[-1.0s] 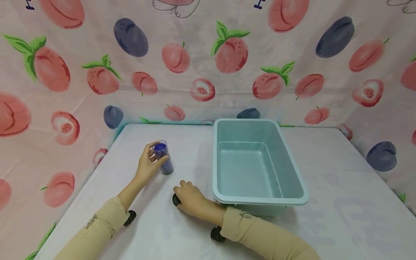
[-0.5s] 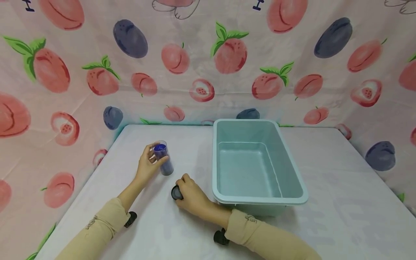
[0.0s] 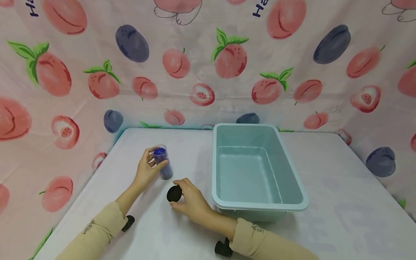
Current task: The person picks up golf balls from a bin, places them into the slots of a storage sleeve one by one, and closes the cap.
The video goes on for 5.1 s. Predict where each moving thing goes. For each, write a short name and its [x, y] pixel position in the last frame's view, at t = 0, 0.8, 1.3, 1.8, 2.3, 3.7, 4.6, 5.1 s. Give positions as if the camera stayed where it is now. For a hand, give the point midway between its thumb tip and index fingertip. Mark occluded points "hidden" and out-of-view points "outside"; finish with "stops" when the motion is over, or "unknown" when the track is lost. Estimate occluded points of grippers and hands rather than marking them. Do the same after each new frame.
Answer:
black round cap: [174, 194] [162, 200] [161, 165] [162, 138] [159, 129] [157, 145] [156, 149] [156, 150]
right hand: [173, 193] [157, 199] [156, 165] [160, 141] [155, 131] [155, 148] [157, 153] [158, 153]

